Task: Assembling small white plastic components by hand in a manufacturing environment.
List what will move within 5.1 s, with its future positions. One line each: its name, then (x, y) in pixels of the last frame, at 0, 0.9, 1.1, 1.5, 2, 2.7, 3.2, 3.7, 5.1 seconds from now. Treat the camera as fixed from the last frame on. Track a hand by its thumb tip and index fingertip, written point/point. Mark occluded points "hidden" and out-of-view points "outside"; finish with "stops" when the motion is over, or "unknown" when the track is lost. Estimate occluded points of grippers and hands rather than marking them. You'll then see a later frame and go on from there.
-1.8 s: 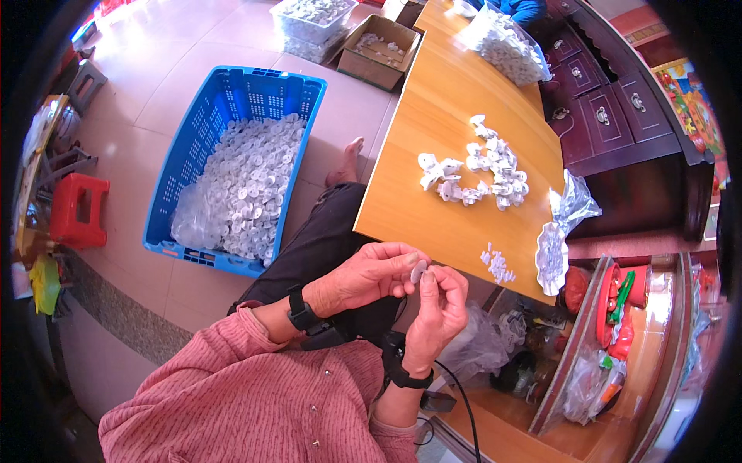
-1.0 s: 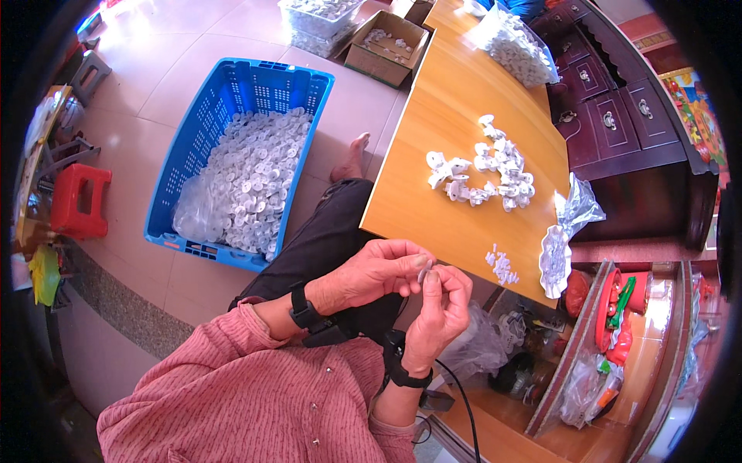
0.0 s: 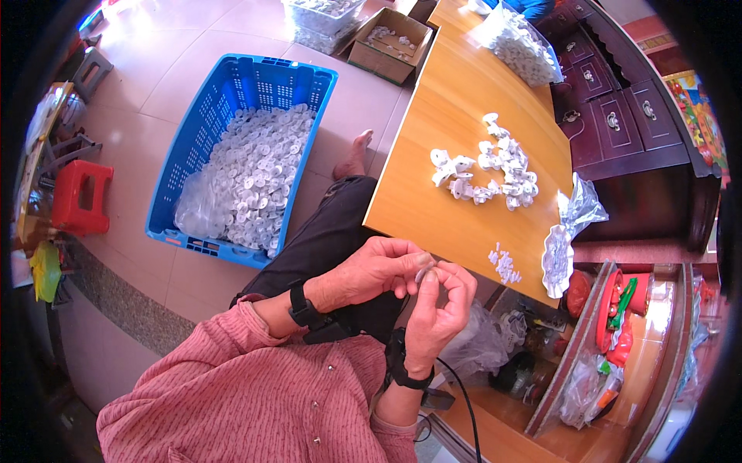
small white plastic disc component: (423, 272) (419, 273) (418, 270) (417, 265) (407, 263) (414, 265) stops
left hand: (420, 254)/(429, 267) (418, 252)/(424, 267) (418, 252)/(422, 267) (414, 250)/(419, 264) (405, 247)/(409, 261) (404, 250)/(423, 256) (403, 248)/(422, 252) (406, 257)/(423, 252) (404, 258)/(424, 250)
right hand: (434, 275)/(435, 277) (428, 273)/(431, 274) (425, 270)/(428, 273) (414, 271)/(426, 267) (400, 269)/(415, 262) (402, 274)/(427, 269) (403, 274)/(422, 268) stops

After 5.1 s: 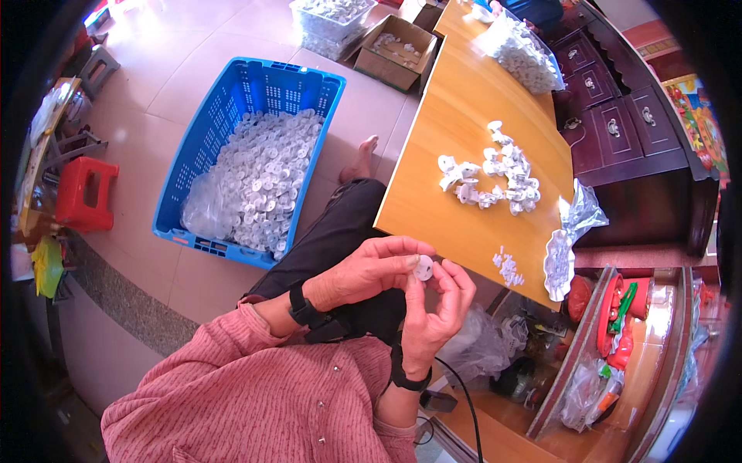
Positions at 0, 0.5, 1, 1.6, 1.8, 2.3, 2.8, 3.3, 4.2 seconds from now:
small white plastic disc component: (423, 269) (414, 262) (294, 172) (306, 167) hidden hidden hidden hidden hidden
small white plastic disc component: (448, 182) (448, 182) (448, 182) (448, 182) (448, 182) (444, 178) (437, 224) (426, 252) (419, 266)
tiny white plastic pin: hidden hidden hidden hidden hidden (467, 248) (466, 246) (461, 259) (461, 267)
left hand: (413, 259)/(432, 252) (404, 250)/(423, 244) (281, 172)/(291, 164) (305, 168)/(305, 160) (388, 181)/(391, 171) (445, 193)/(450, 183) (441, 226)/(438, 217) (427, 247)/(435, 240) (413, 260)/(425, 248)
right hand: (414, 280)/(435, 267) (412, 273)/(424, 258) (489, 281)/(496, 271) (487, 271)/(493, 256) (475, 262)/(483, 250) (462, 264)/(473, 251) (456, 270)/(471, 249) (460, 265)/(463, 263) (464, 269)/(463, 269)

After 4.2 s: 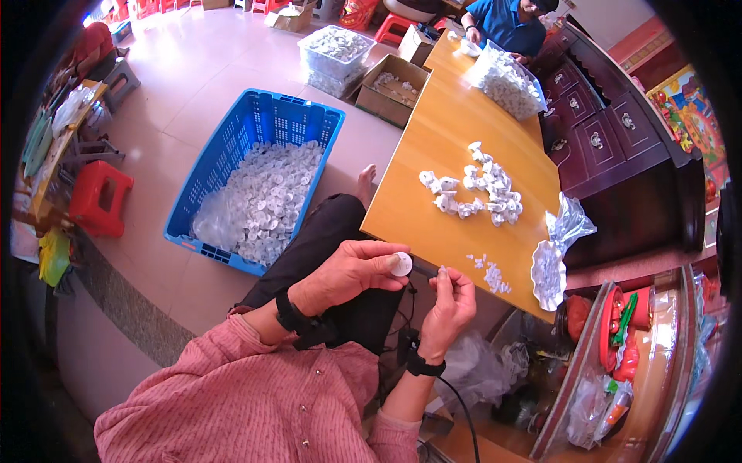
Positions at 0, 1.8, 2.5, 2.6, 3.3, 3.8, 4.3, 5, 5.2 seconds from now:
small white plastic disc component: (400, 264) (398, 264) (394, 264) (393, 260) (382, 259) (366, 234) hidden hidden hidden
tiny white plastic pin: (443, 270) (403, 270) (398, 270) (397, 267) hidden hidden hidden hidden hidden
left hand: (394, 258)/(407, 251) (390, 268)/(399, 256) (387, 272)/(396, 257) (385, 267)/(394, 255) (375, 263)/(386, 252) (361, 234)/(371, 226) (333, 227)/(329, 216) (340, 237)/(349, 209) (337, 237)/(346, 209)
right hand: (446, 272)/(445, 272) (403, 273)/(411, 259) (397, 274)/(407, 261) (398, 273)/(405, 262) (388, 269)/(392, 274) (391, 272)/(392, 275) (392, 293)/(393, 294) (479, 326)/(467, 313) (405, 352)/(352, 312)

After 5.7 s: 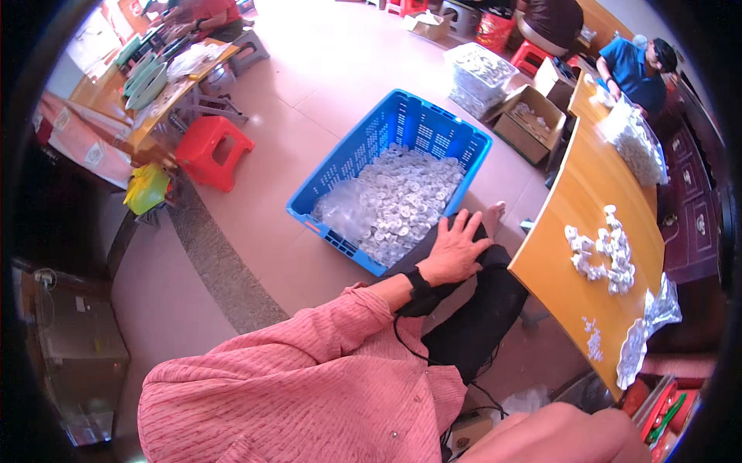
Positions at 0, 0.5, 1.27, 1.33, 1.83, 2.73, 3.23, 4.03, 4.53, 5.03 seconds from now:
bunch of black cables: hidden hidden (500, 421) (500, 421) (500, 421) (453, 402) (455, 398) (453, 404) (440, 406) (434, 406)
left hand: (476, 268)/(490, 242) (471, 266)/(485, 240) (470, 267)/(486, 243) (469, 263)/(484, 240) (466, 256)/(483, 233) (457, 243)/(477, 225) (456, 242)/(472, 221) (461, 236)/(471, 216) (465, 242)/(477, 224) (480, 258)/(494, 235)

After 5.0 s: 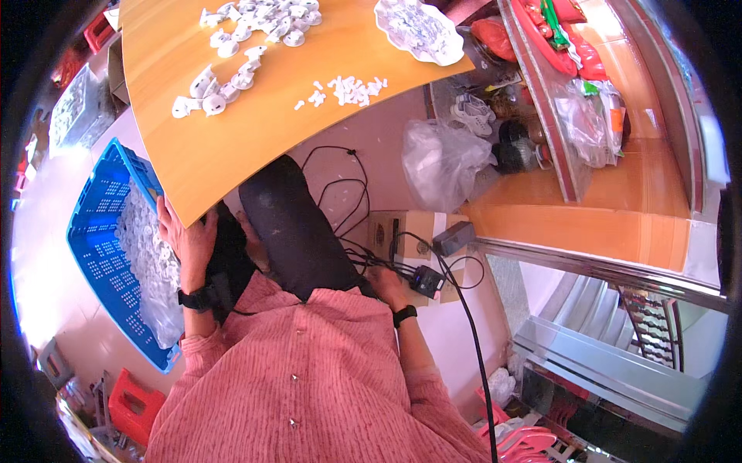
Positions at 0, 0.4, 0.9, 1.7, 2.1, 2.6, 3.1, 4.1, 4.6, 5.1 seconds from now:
tiny white plastic pin: hidden hidden hidden hidden hidden hidden (293, 107) (293, 107) (302, 109) (302, 131)
left hand: (205, 204)/(184, 184) (222, 202)/(206, 184) (235, 197)/(223, 173) (236, 194)/(232, 169) (231, 198)/(225, 174) (230, 197)/(219, 181) (263, 222)/(254, 213) (207, 152)/(207, 137) (214, 158)/(219, 140) (211, 160)/(217, 142)
right hand: (369, 278)/(371, 274) (363, 274)/(370, 259) (369, 266)/(376, 258) (387, 213)/(395, 198) (380, 222)/(385, 219) (370, 217)/(375, 213) (365, 154)/(366, 144) (227, 152)/(229, 142) (328, 131)/(311, 106) (316, 149)/(307, 131)

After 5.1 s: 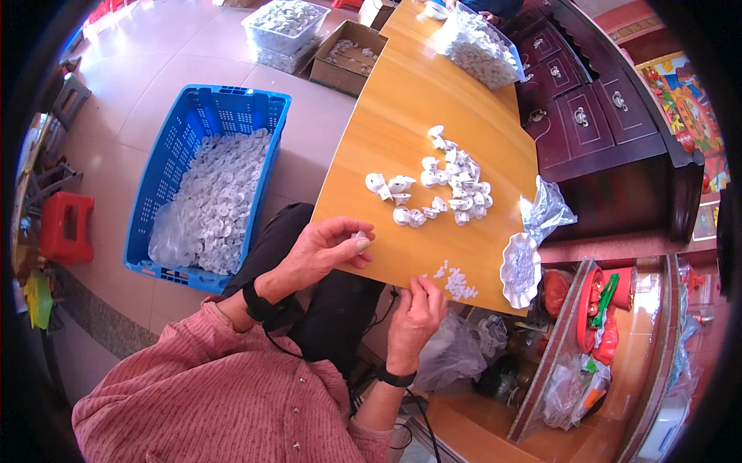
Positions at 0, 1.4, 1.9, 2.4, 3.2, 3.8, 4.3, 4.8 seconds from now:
small white plastic disc component: (361, 241) (366, 254) (369, 261) (372, 266) (372, 272) (369, 271) (364, 275) (362, 270)
tiny white plastic pin: (415, 279) (392, 273) (377, 271) (377, 273) (376, 277) (374, 277) (367, 280) (365, 276)
left hand: (362, 241)/(372, 231) (355, 246)/(378, 236) (356, 258)/(375, 244) (361, 269)/(378, 255) (365, 276)/(380, 261) (359, 273)/(376, 259) (358, 280)/(374, 263) (356, 275)/(369, 260)
right hand: (406, 293)/(414, 280) (399, 277)/(414, 266) (383, 277)/(397, 264) (385, 277)/(401, 266) (382, 279)/(397, 268) (377, 281)/(392, 271) (373, 281)/(386, 273) (373, 282)/(379, 277)

